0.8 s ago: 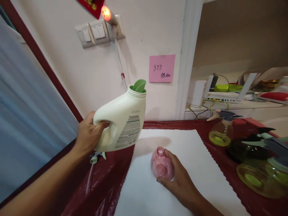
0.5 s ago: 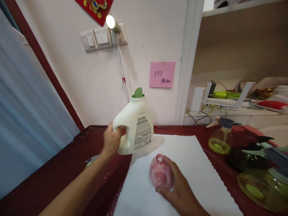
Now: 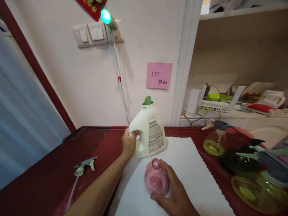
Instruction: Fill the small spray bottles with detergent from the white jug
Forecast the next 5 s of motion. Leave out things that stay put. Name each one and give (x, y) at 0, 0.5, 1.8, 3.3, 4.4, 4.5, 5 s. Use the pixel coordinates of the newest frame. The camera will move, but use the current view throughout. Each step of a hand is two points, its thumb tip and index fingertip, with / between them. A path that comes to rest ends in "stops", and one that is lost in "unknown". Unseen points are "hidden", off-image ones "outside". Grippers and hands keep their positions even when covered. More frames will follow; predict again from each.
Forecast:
grey and green spray head with tube: (85, 165) (85, 165) (83, 168) (156, 149) (154, 159) stops
left hand: (136, 128)/(135, 129) (143, 132)/(139, 130) (86, 165)/(82, 164) (159, 156)/(156, 146) (159, 164)/(160, 156) (158, 165)/(159, 155) (164, 168)/(155, 157)
right hand: (157, 194)/(159, 161) (157, 195)/(159, 161) (156, 191)/(160, 163) (156, 193)/(159, 160) (165, 160)/(154, 145) (163, 156)/(149, 147) (161, 159)/(154, 155)

